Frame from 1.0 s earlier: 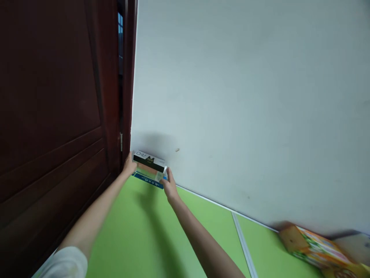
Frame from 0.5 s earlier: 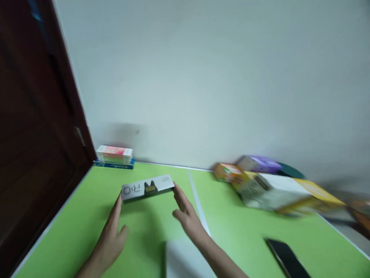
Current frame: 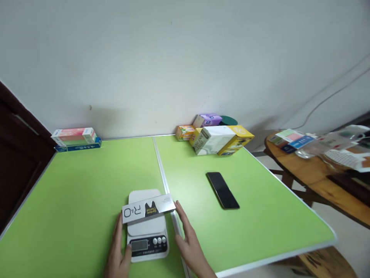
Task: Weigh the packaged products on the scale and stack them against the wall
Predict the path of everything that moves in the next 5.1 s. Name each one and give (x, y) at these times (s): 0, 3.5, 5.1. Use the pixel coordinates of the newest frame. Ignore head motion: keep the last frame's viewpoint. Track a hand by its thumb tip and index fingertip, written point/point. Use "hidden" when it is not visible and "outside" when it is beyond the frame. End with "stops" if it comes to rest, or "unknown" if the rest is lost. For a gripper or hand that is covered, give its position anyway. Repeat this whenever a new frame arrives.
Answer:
silver and black R&O toothpaste box: (149, 208) hidden (223, 125)
pink and white toothpaste box: (73, 135) (81, 134) (176, 199)
left hand: (127, 235)/(120, 214) (63, 150)/(61, 137) (153, 214)/(145, 187)
right hand: (177, 234)/(176, 203) (93, 130)/(96, 128) (221, 220)/(212, 198)

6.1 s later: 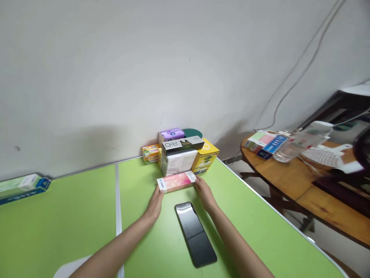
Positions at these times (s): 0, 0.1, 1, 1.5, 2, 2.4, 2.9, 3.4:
light green and white toothpaste box: (17, 185) (17, 185) (17, 185) (18, 189) (43, 243) outside outside (151, 226)
left hand: (163, 189)/(162, 183) (161, 190)/(158, 185) outside outside outside outside outside (116, 267)/(112, 229)

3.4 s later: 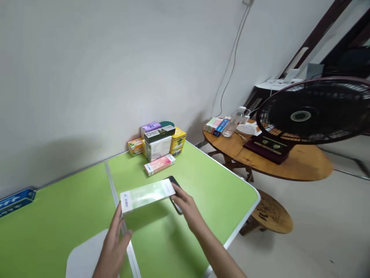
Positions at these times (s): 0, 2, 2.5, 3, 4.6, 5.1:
light green and white toothpaste box: (147, 195) hidden (161, 164) stops
blue toothpaste box: (16, 202) (16, 202) (6, 211) (82, 215) (161, 170) (158, 156)
left hand: (127, 224)/(117, 204) outside outside unknown
right hand: (170, 195)/(167, 182) (37, 221)/(41, 213) (22, 207)/(24, 196) (113, 222)/(115, 190) (185, 165)/(179, 156) (176, 149)/(173, 145)

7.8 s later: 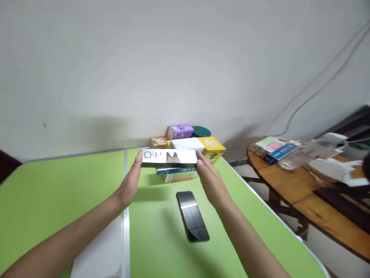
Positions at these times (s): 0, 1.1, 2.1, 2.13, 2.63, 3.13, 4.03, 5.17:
silver and black R&O toothpaste box: (169, 158) (99, 244) (73, 158) stops
blue toothpaste box: (176, 170) (176, 170) (176, 170) (176, 170) (176, 170) (176, 170) (166, 182) (120, 228)
left hand: (128, 164)/(137, 156) outside/(54, 255) (49, 159)/(60, 159) (51, 159)/(61, 159) (57, 174)/(67, 168) (122, 216)/(132, 202) (117, 191)/(123, 180) (64, 268)/(63, 241)
right hand: (197, 159)/(195, 149) (129, 252)/(141, 229) (79, 156)/(85, 154) (80, 156)/(85, 154) (75, 174)/(83, 167) (164, 210)/(159, 198) (192, 192)/(194, 178) (131, 235)/(141, 215)

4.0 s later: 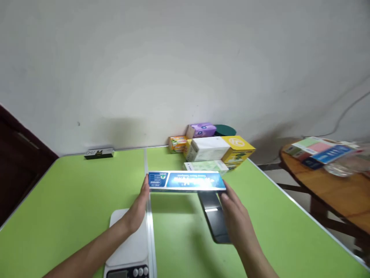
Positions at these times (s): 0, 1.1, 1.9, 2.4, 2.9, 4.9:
silver and black R&O toothpaste box: (99, 154) (99, 154) (99, 154) (96, 156) (92, 175) (74, 154)
blue toothpaste box: (187, 181) (142, 222) (107, 181) (107, 181) (107, 181) (82, 159)
left hand: (144, 185)/(147, 176) (99, 249)/(94, 227) (71, 171)/(76, 169) (73, 155)/(83, 156) (63, 178)/(74, 176) unknown
right hand: (219, 191)/(219, 178) (157, 227)/(163, 211) (113, 164)/(122, 161) (102, 150)/(110, 150) (95, 171)/(106, 166) (78, 156)/(86, 153)

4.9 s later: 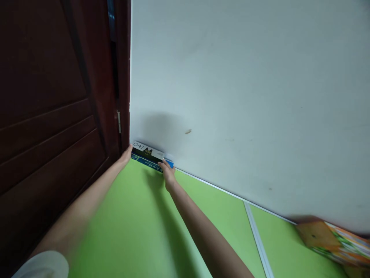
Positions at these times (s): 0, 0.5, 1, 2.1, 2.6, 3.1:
right hand: (159, 163)/(163, 160) (159, 163)/(164, 158) (171, 164)/(173, 163) unknown

